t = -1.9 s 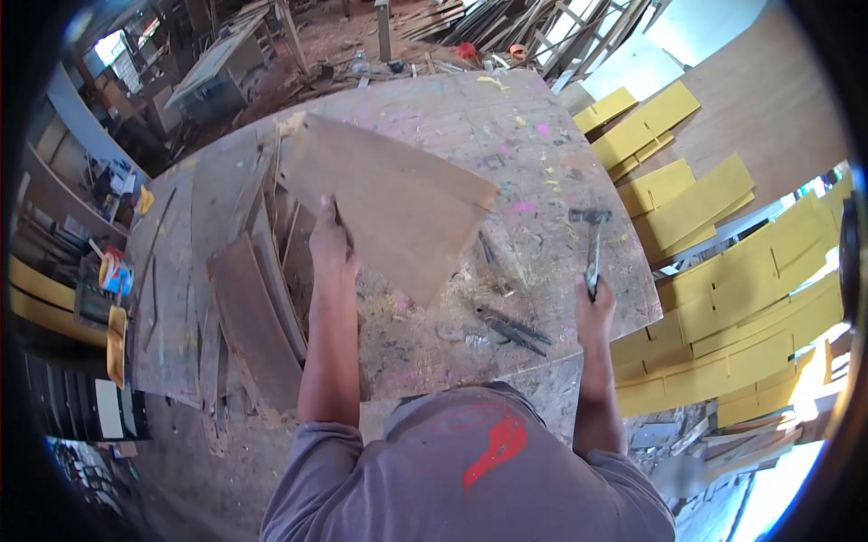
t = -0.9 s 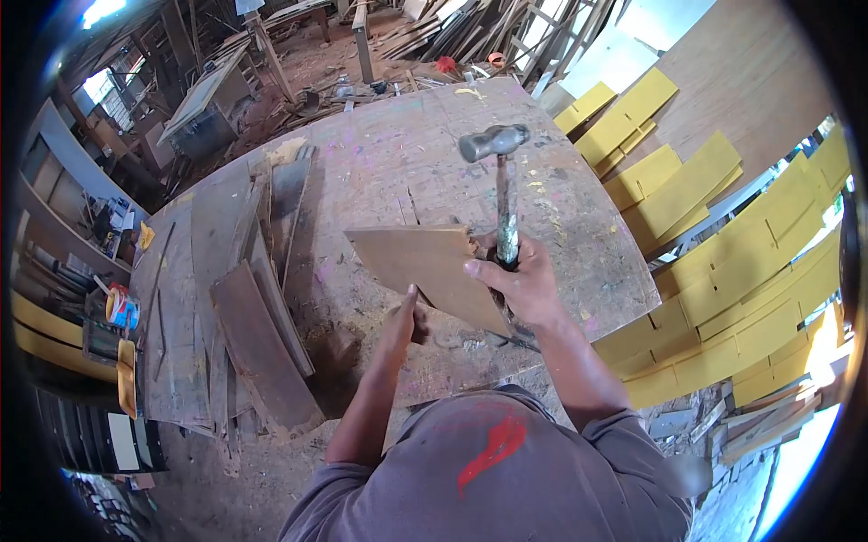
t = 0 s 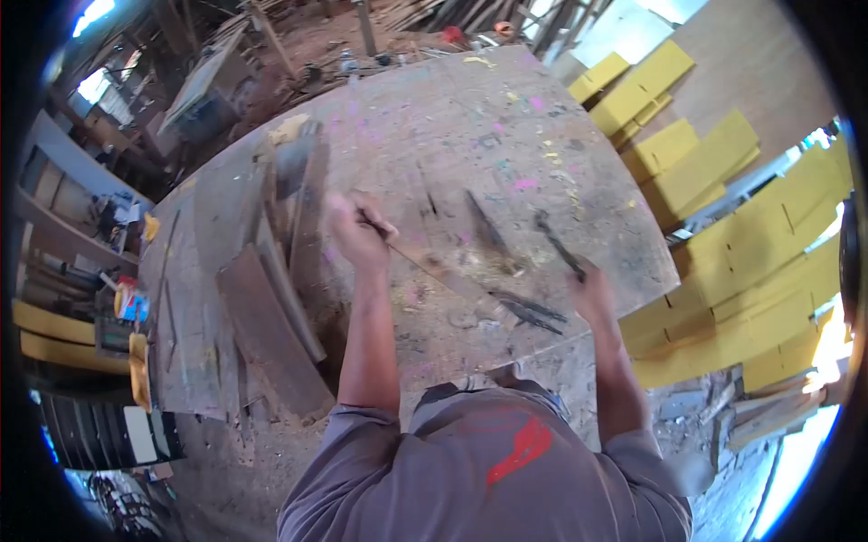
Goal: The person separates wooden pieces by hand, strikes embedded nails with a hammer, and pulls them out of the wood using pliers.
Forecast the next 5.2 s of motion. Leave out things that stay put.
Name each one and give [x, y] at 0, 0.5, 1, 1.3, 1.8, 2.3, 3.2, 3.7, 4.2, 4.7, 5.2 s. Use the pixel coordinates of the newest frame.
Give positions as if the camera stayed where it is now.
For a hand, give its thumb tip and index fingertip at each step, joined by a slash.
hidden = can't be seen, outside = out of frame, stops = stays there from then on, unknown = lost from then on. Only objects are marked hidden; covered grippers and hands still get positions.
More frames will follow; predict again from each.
brown wooden panel: [431, 268] [342, 314] [368, 215] [374, 213] [417, 228] [461, 239] [480, 226] [433, 192] [460, 201] [477, 224] [478, 228]
ball-peen hammer: [559, 247] [538, 309] stops
black pincer pliers: [529, 312] [517, 311] [524, 302] [521, 290] [525, 297] [607, 191] hidden [136, 231] [586, 71] hidden hidden
left hand: [325, 202]/[377, 217] [244, 210]/[294, 238] [314, 206]/[311, 196] [329, 201]/[322, 197] [379, 223]/[365, 216] [434, 232]/[406, 212] [452, 205]/[426, 192] [410, 161]/[395, 166] [413, 191]/[404, 182] [443, 211]/[426, 197] [444, 215]/[432, 196]
right hand: [571, 272]/[579, 259] [541, 319]/[546, 292] [535, 319]/[543, 316] [543, 307]/[541, 295] [530, 271]/[536, 278] [731, 177]/[674, 142] [780, 206]/[698, 204] [655, 263]/[587, 226] [726, 108]/[682, 65] [705, 24]/outside [730, 31]/outside

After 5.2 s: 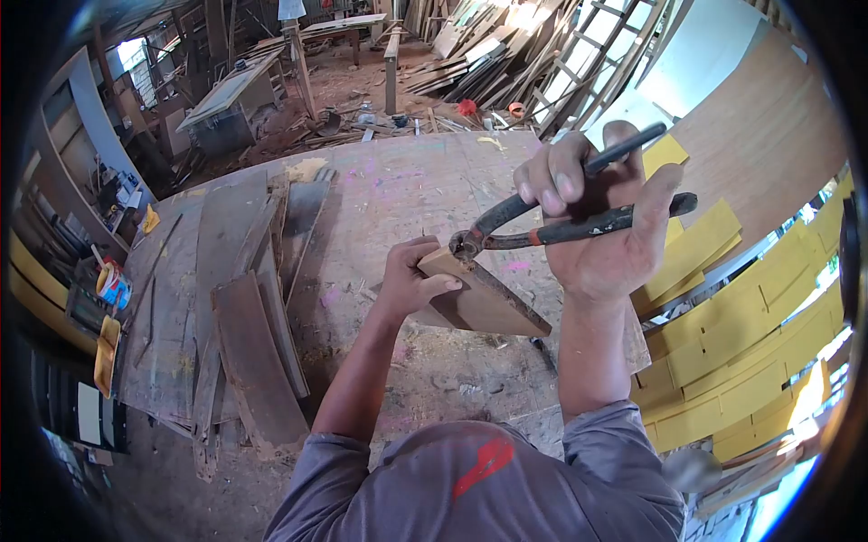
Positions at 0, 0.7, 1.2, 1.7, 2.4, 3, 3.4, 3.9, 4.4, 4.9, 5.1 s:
brown wooden panel: [486, 299] [474, 275] [476, 263] [457, 293] [480, 289] [503, 317] [505, 333] [330, 254] [236, 340] [214, 371] [212, 348]
black pincer pliers: [556, 210] [544, 286] [526, 227] [614, 224] [541, 221] [519, 200] [589, 150] [607, 291] [596, 324] [590, 319] [590, 319]
left hand: [461, 284]/[451, 267] [465, 251]/[449, 244] [448, 251]/[433, 241] [430, 277]/[421, 262] [449, 275]/[434, 256] [476, 310]/[453, 284] [491, 324]/[459, 301] [285, 242]/[292, 235] [160, 382]/[167, 363] [201, 427]/[209, 420] [190, 403]/[197, 395]
right hand: [694, 181]/[616, 146] [628, 396]/[592, 310] [636, 235]/[607, 225] [709, 229]/[679, 201] [687, 246]/[602, 163] [580, 59]/[537, 108] [687, 82]/[625, 72] [646, 247]/[629, 255] [575, 312]/[588, 298] [483, 329]/[499, 310] [479, 313]/[494, 302]

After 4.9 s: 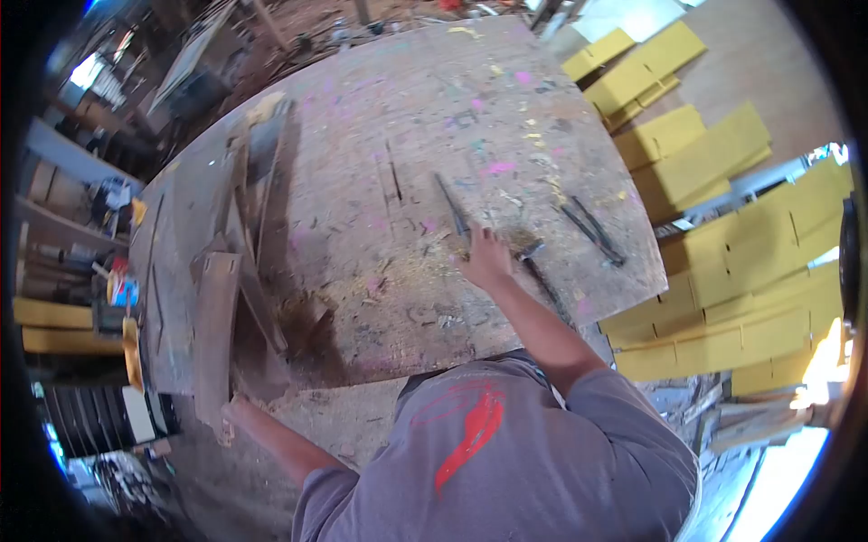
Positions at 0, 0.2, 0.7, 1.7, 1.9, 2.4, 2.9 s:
brown wooden panel: [217, 336] [212, 313] [218, 298] [213, 289] stops
ball-peen hammer: [544, 282] [544, 282] [541, 279] [536, 274] [539, 275] [535, 282] [487, 319]
black pincer pliers: [594, 232] [594, 232] [594, 232] [535, 264] [538, 262] [540, 268] [486, 297]
pointed metal file: [454, 213] [448, 215] [523, 217] [503, 271] [508, 264] [508, 269] [471, 285]
dark reddish-brown board: [255, 350] [255, 350] [255, 350] [230, 352] [219, 348] [200, 347] [200, 353]
left hand: [206, 399]/[215, 389] [194, 379]/[201, 368] [212, 341]/[217, 334] [285, 353]/[253, 342] [265, 357]/[243, 341] [242, 360]/[219, 340] [249, 391]/[225, 372]
right hand: [456, 252]/[475, 227] [447, 234]/[467, 218] [527, 242]/[536, 235] [528, 310]/[553, 267] [532, 303]/[567, 259] [526, 308]/[565, 259] [472, 311]/[477, 317]

